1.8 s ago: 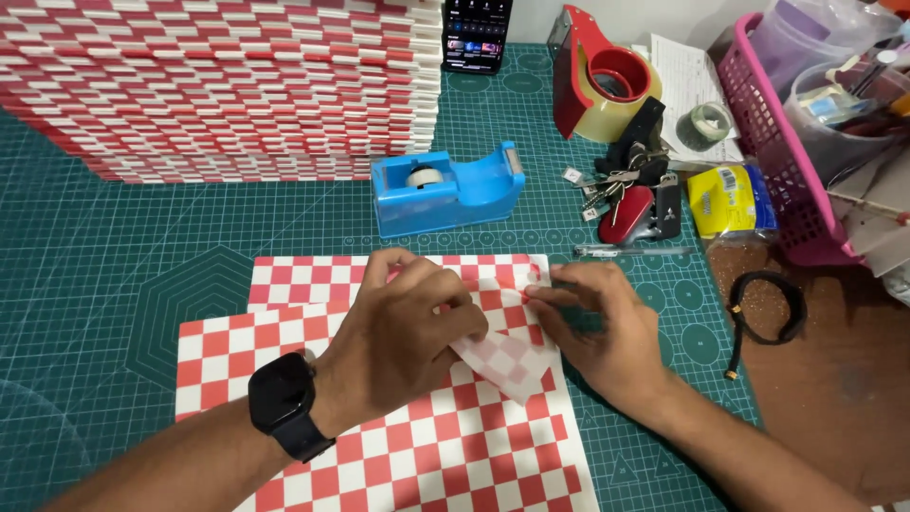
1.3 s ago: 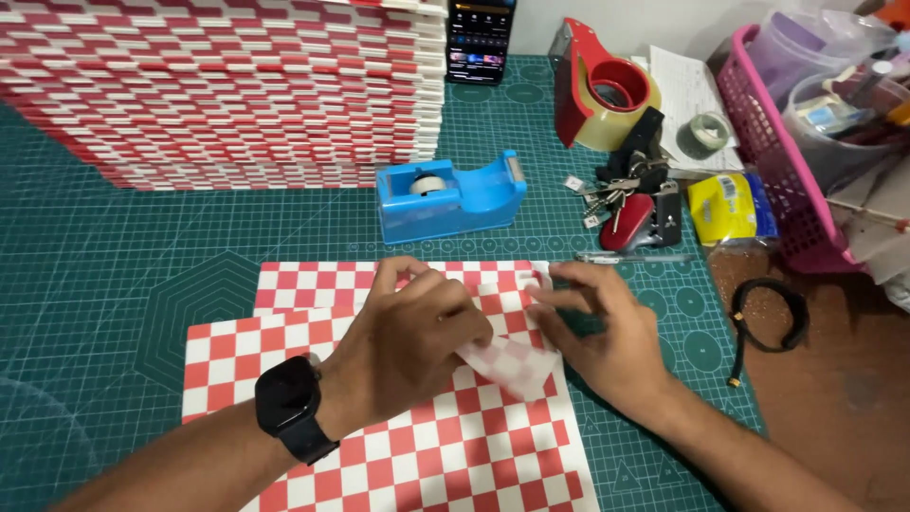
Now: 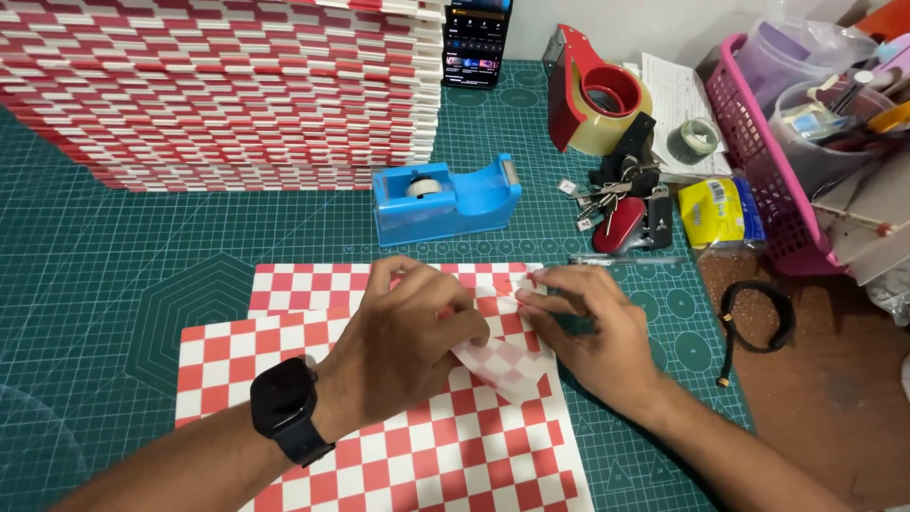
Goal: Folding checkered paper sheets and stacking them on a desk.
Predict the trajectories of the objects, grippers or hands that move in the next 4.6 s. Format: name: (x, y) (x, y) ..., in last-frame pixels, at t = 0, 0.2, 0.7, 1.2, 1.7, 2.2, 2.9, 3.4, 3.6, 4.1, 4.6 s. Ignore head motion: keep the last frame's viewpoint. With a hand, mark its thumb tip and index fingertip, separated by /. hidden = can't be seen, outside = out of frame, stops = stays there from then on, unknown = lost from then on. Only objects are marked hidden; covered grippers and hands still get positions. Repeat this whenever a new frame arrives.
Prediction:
left hand: (464, 340)/(471, 340) (465, 330)/(471, 343) (457, 329)/(469, 338) (454, 329)/(483, 321) (466, 333)/(469, 341) stops
right hand: (528, 321)/(541, 279) (534, 333)/(552, 306) (536, 329)/(572, 281) (557, 309)/(551, 281) (525, 347)/(554, 326) (531, 323)/(546, 286) (528, 336)/(546, 305) (532, 323)/(541, 285) (545, 336)/(563, 307) (537, 327)/(551, 289) (563, 318)/(574, 286)

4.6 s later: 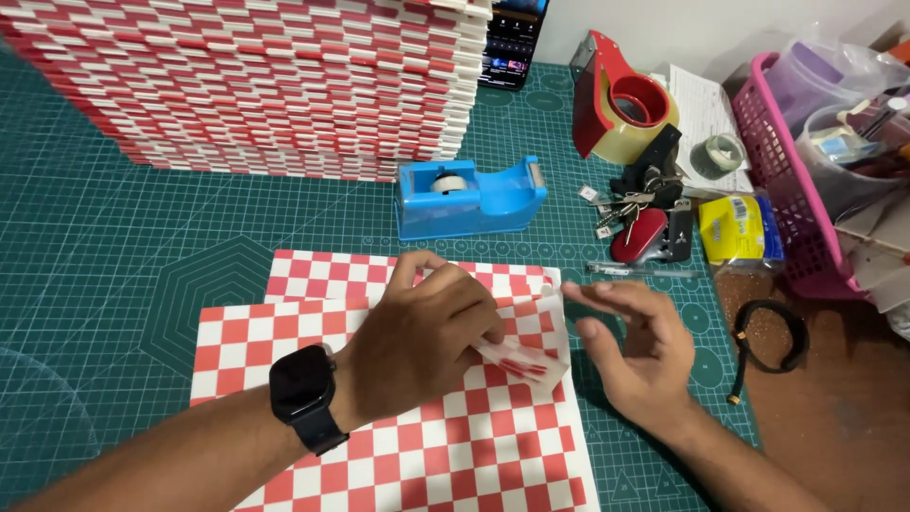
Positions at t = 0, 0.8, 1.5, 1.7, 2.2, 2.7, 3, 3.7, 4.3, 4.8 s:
left hand: (481, 327)/(487, 340) (469, 336)/(490, 344) (476, 337)/(487, 341) (473, 333)/(490, 338) (494, 341)/(498, 338) (493, 348)/(490, 343) (474, 342)/(502, 327) (485, 343)/(493, 341) (484, 335)/(498, 325) (494, 344)/(499, 336)
right hand: (585, 325)/(598, 294) (549, 343)/(573, 318) (553, 341)/(578, 311) (581, 320)/(586, 292) (558, 349)/(584, 320) (551, 341)/(564, 300) (557, 330)/(569, 285) (559, 331)/(592, 278) (556, 327)/(577, 272) (570, 334)/(582, 308)

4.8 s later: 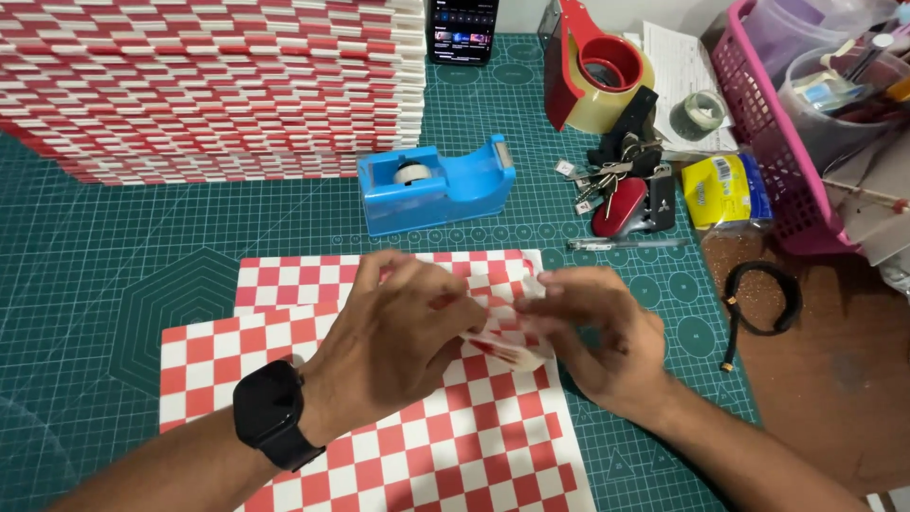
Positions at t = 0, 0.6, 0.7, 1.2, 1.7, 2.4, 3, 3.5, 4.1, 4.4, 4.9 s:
bunch of red-and-white checkered paper sheets: (401, 414) (403, 417) (403, 416) (402, 415) (404, 418) (402, 417) (407, 398) (380, 422) (383, 417) (385, 418) (399, 416)
left hand: (469, 336)/(473, 328) (464, 336)/(470, 334) (445, 333)/(474, 326) (470, 342)/(471, 334) (458, 328)/(462, 332) (459, 325)/(466, 329) (455, 346)/(462, 326) (452, 325)/(446, 333) (448, 324)/(460, 331) (457, 324)/(458, 331) (430, 326)/(470, 307)
right hand: (548, 318)/(555, 292) (557, 315)/(560, 289) (543, 303)/(554, 258) (544, 328)/(569, 298) (527, 312)/(540, 273) (533, 323)/(550, 288) (524, 310)/(524, 281) (541, 336)/(547, 317) (540, 327)/(551, 294) (530, 323)/(553, 262) (530, 313)/(537, 260)

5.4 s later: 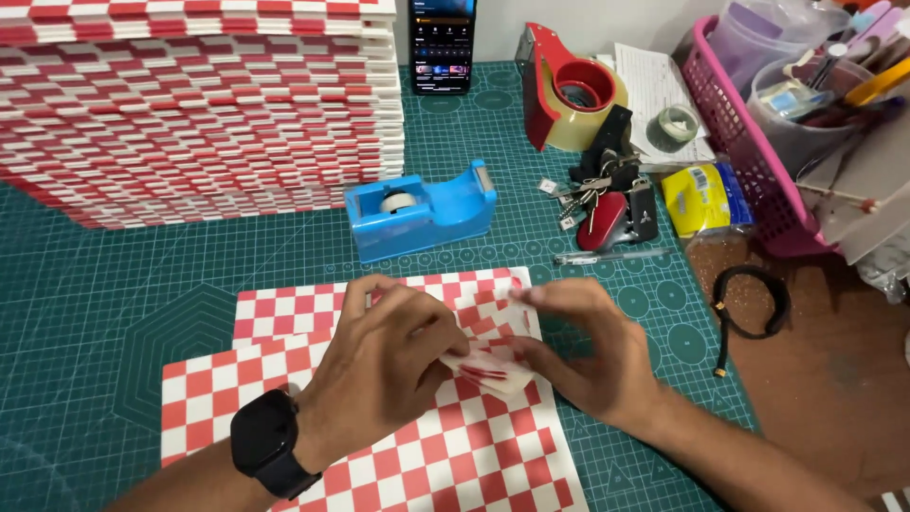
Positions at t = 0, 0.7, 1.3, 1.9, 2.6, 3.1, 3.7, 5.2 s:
left hand: (447, 349)/(456, 354) (453, 349)/(460, 356) (441, 357)/(455, 366) (450, 360)/(463, 346) (454, 359)/(459, 352) (444, 351)/(465, 336) (441, 362)/(474, 332) (448, 361)/(460, 348)
right hand: (518, 348)/(533, 295) (517, 329)/(517, 289) (517, 332)/(516, 281) (519, 335)/(522, 283) (519, 340)/(541, 272) (517, 337)/(532, 273) (520, 334)/(535, 271) (514, 339)/(527, 301)

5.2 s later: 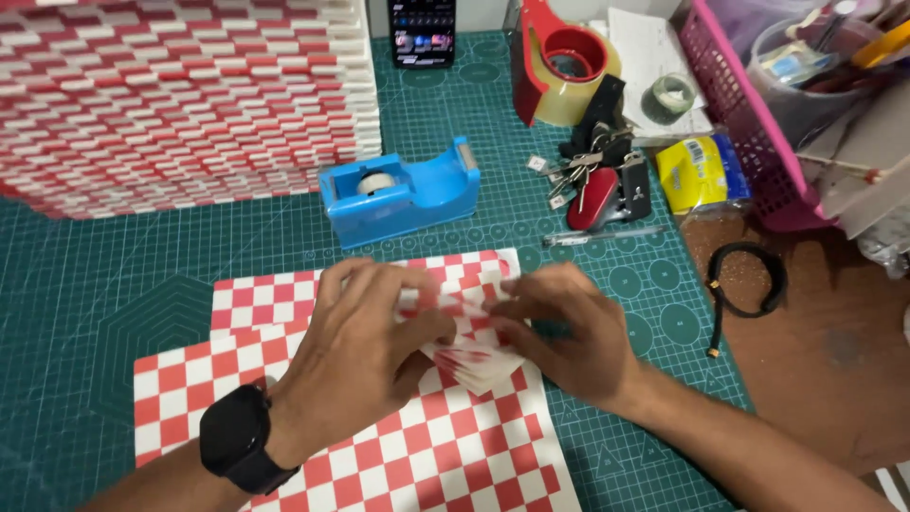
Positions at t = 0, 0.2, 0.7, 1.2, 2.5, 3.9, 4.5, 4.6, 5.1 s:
left hand: (430, 350)/(442, 336) (428, 343)/(454, 333) (436, 348)/(444, 334) (428, 349)/(434, 337) (424, 349)/(442, 324) (408, 348)/(426, 329) (419, 340)/(439, 341) stops
right hand: (499, 325)/(510, 286) (522, 305)/(527, 260) (519, 322)/(519, 306) (503, 329)/(510, 300) (512, 314)/(511, 266) (515, 308)/(515, 262) (515, 324)/(521, 306) (508, 307)/(502, 266) (497, 318)/(494, 297)

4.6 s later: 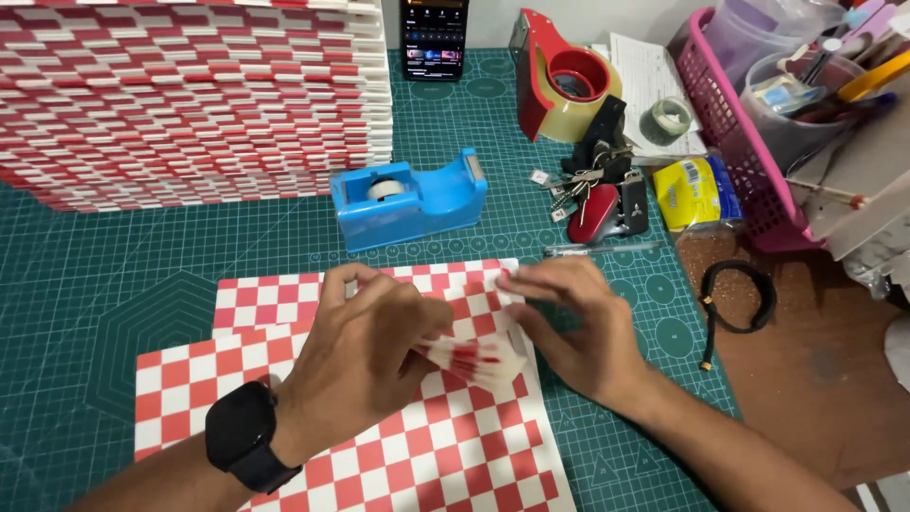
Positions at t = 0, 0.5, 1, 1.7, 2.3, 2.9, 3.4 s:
bunch of red-and-white checkered paper sheets: (382, 427) (384, 433) (385, 433) (384, 435) (388, 445) outside (259, 503)
left hand: (425, 344)/(440, 329) (425, 347)/(439, 352) (427, 344)/(435, 348) (430, 331)/(434, 329) (429, 350)/(439, 357) outside (45, 501)/outside
right hand: (514, 314)/(510, 274) (503, 324)/(501, 304) (512, 345)/(524, 325) (523, 356)/(542, 324) (517, 402)/(502, 330) (577, 387)/(492, 352) (502, 405)/(491, 397)

